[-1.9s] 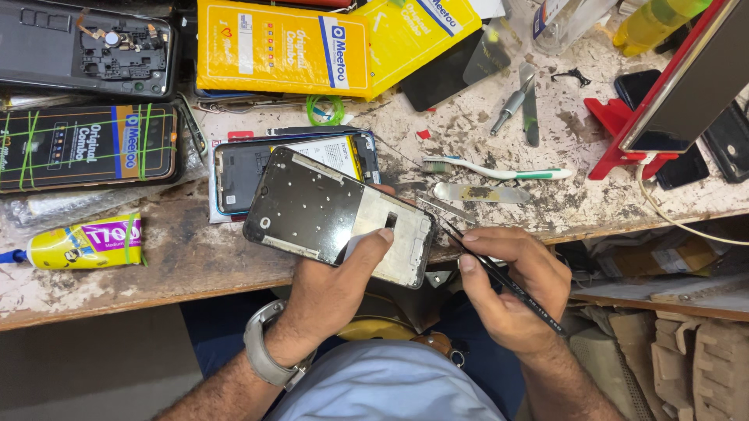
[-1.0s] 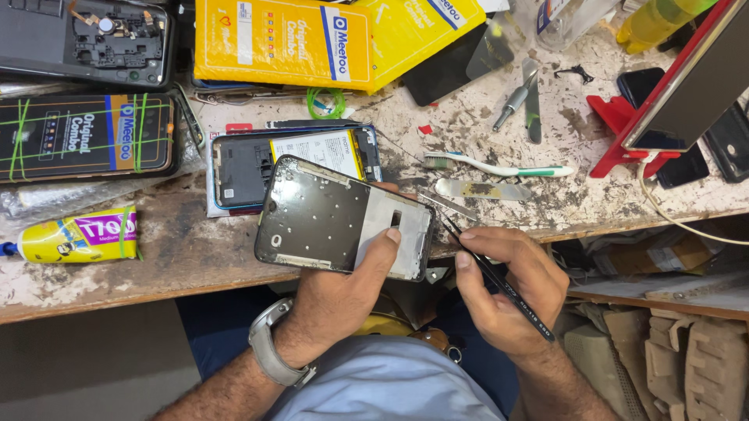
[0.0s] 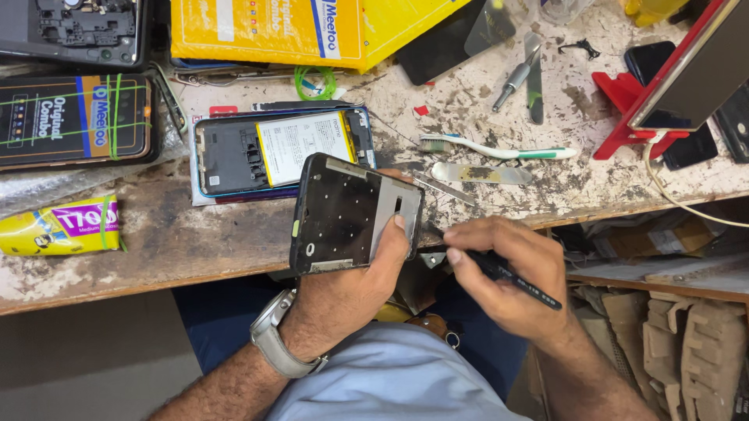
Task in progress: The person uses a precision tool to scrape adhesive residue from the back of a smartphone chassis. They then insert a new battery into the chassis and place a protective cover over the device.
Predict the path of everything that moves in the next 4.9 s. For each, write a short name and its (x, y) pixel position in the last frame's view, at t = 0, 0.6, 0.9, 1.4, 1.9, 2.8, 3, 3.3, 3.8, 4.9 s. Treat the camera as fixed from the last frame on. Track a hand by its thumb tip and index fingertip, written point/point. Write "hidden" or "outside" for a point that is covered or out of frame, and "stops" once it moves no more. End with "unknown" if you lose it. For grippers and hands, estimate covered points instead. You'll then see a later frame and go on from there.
black precision tweezers: (496, 268) (502, 255) (495, 270) (499, 280) (496, 284) (479, 299) (487, 299) (485, 295) (486, 296) (472, 291)
left hand: (401, 229)/(399, 221) (399, 230)/(397, 223) (396, 229)/(393, 221) (401, 225)/(393, 202) (405, 223)/(394, 205) (401, 219)/(394, 185) (402, 223)/(394, 197) (401, 221)/(389, 201) (403, 221)/(396, 197) (396, 220)/(397, 186)
right hand: (454, 255)/(457, 243) (457, 244)/(460, 233) (453, 258)/(458, 251) (457, 265)/(460, 257) (455, 267)/(458, 259) (446, 283)/(446, 266) (450, 280)/(453, 270) (450, 275)/(454, 267) (450, 274)/(455, 264) (439, 262)/(445, 250)

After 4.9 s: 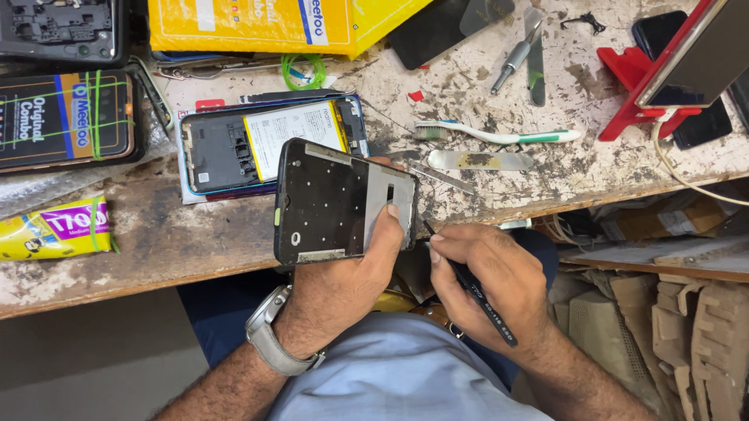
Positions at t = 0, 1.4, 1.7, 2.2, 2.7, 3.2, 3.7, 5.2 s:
smartphone chassis: (345, 205) (329, 196) (345, 207) (349, 215) (349, 217) (347, 217) (344, 220) (111, 208)
black precision tweezers: (470, 284) (465, 282) (449, 271) (457, 265) (464, 256) (448, 259) (449, 256) (461, 197)
yellow Meetoo screen envelope: (249, 25) (249, 25) (249, 25) (249, 25) (249, 25) (249, 25) (249, 25) outside
left hand: (389, 213)/(389, 177) (377, 227)/(390, 188) (384, 247)/(394, 225) (386, 255)/(398, 202) (383, 257)/(397, 209) (383, 256)/(392, 197) (382, 257)/(391, 205) (148, 201)/(145, 116)
right hand: (437, 255)/(442, 242) (429, 241)/(436, 241) (412, 235)/(416, 230) (418, 234)/(430, 228) (421, 227)/(429, 214) (411, 231)/(416, 224) (406, 230)/(415, 216) (299, 40)/outside

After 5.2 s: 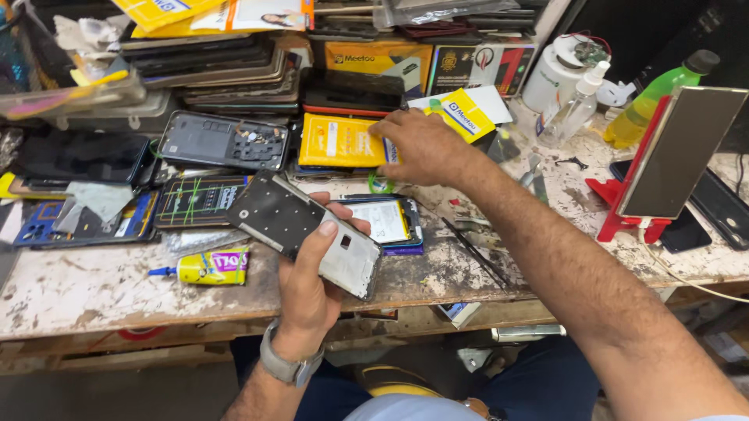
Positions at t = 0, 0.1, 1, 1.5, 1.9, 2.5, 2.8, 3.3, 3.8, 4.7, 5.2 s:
smartphone chassis: (304, 234) (307, 231) (324, 180) (337, 180) (346, 186) (351, 183) (342, 151) (405, 217) (411, 234) (414, 282) (387, 250)
yellow Meetoo screen envelope: (348, 143) (346, 134) (370, 153) (374, 155) (389, 163) (391, 160) (356, 120) (447, 185) stops
replacement screen with yellow backing: hidden hidden hidden hidden hidden hidden (522, 135) (561, 165) (548, 242) (533, 253) (602, 210)
left hand: (326, 228)/(325, 196) (337, 227)/(327, 194) (350, 156)/(332, 126) (330, 153)/(345, 129) (353, 159)/(361, 134) (355, 151)/(365, 140) (328, 110)/(341, 109) (412, 188)/(430, 185) (423, 221)/(444, 200) (430, 273)/(441, 251) (338, 233)/(418, 215)
right hand: (385, 173)/(375, 131) (389, 151)/(379, 130) (467, 167)/(470, 144) (470, 187)/(479, 182) (478, 189)/(474, 176) (480, 184)/(481, 173) (608, 133)/(605, 131) (653, 155)/(648, 150) (583, 264)/(637, 262) (530, 304)/(577, 211) (626, 257)/(588, 197)

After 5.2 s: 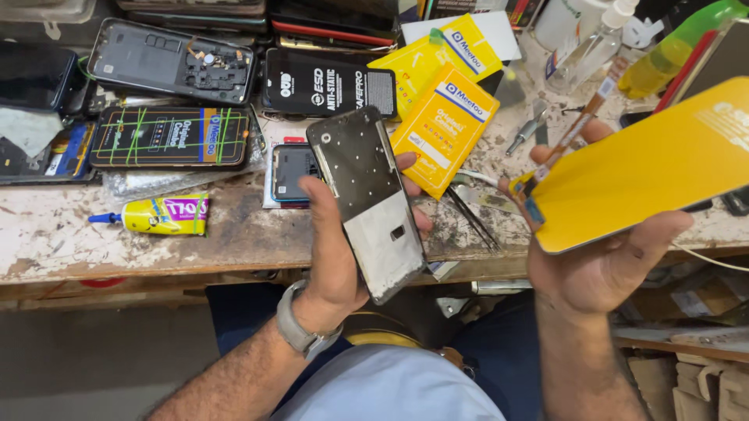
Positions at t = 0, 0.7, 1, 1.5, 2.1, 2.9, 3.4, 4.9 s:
smartphone chassis: (367, 203) (368, 198) (378, 206) (398, 223) (388, 215) (400, 211) (417, 207) (391, 205)
replacement screen with yellow backing: (641, 166) (563, 221) (554, 225) (442, 211) (406, 212) (409, 208) hidden hidden
left hand: (305, 180)/(408, 161) (328, 234)/(381, 147) (356, 259)/(392, 162) (402, 276)/(409, 186) (401, 273)/(403, 192) (411, 253)/(411, 188) (319, 136)/(428, 125) (323, 180)/(398, 155)
right hand: (668, 228)/(621, 149) (525, 307)/(567, 227) (518, 312)/(559, 232) (427, 286)/(461, 195) (403, 287)/(416, 201) (403, 288)/(416, 197) (492, 203)/(422, 191) (399, 236)/(399, 210)

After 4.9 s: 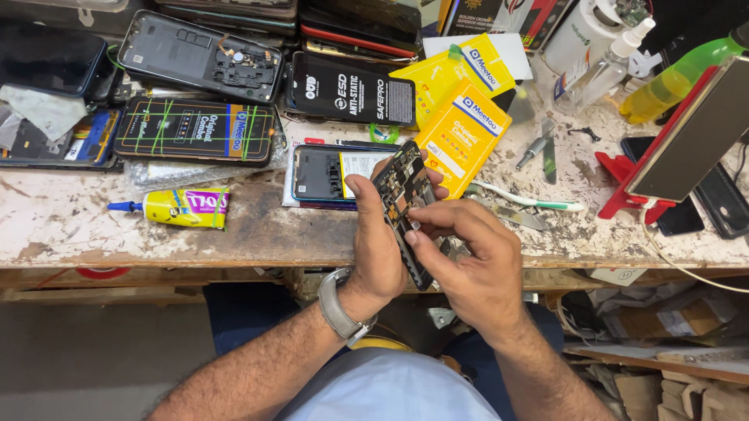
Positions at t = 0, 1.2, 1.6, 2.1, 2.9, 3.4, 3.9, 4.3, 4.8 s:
smartphone chassis: (410, 208) (399, 205) (355, 212) (295, 231) (299, 248) (301, 255) (307, 257) (307, 255) (313, 242)
white phone battery with yellow edge: (360, 170) (360, 170) (360, 170) (360, 170) (356, 171) (370, 168) (372, 160) (376, 165) (425, 66)
left hand: (346, 180)/(417, 161) (338, 189)/(417, 169) (260, 184)/(361, 159) (299, 248)/(283, 211) (297, 263)/(286, 222) (300, 269)/(290, 226) (308, 272)/(296, 229) (311, 272)/(297, 227) (307, 271)/(296, 218)
right hand: (415, 238)/(418, 213) (407, 253)/(396, 226) (368, 283)/(404, 199) (352, 273)/(351, 208) (365, 204)/(335, 135) (353, 178)/(346, 138) (358, 155)/(358, 121) (361, 147)/(363, 133) (460, 87)/(436, 58)

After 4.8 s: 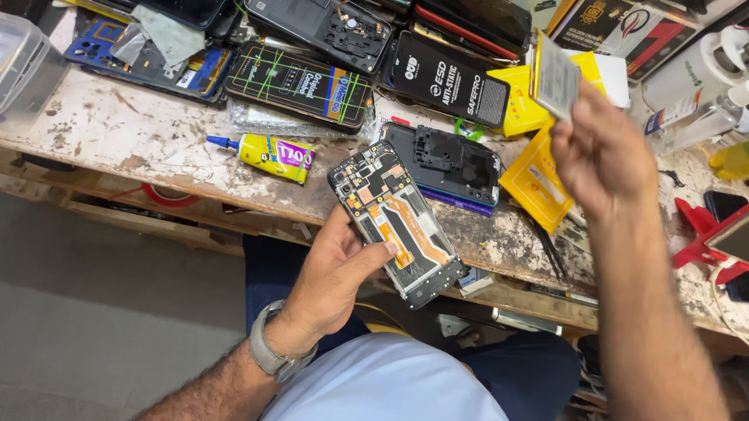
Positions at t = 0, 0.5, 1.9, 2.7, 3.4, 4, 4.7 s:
smartphone chassis: (397, 223) (412, 218) (434, 236) (441, 244) (442, 246) (439, 251) (466, 221)
white phone battery with yellow edge: (556, 77) (489, 229) (451, 255) (457, 262) (460, 262) (456, 268) (502, 242)
left hand: (387, 249)/(384, 197) (410, 248)/(411, 196) (432, 267)/(438, 211) (433, 273)/(441, 223) (438, 274)/(444, 226) (432, 277)/(440, 220) (468, 266)/(482, 189)
right hand: (582, 105)/(558, 71) (508, 246)/(518, 217) (462, 219)/(467, 188) (462, 230)/(467, 192) (473, 230)/(468, 187) (461, 228)/(465, 191) (503, 268)/(490, 233)

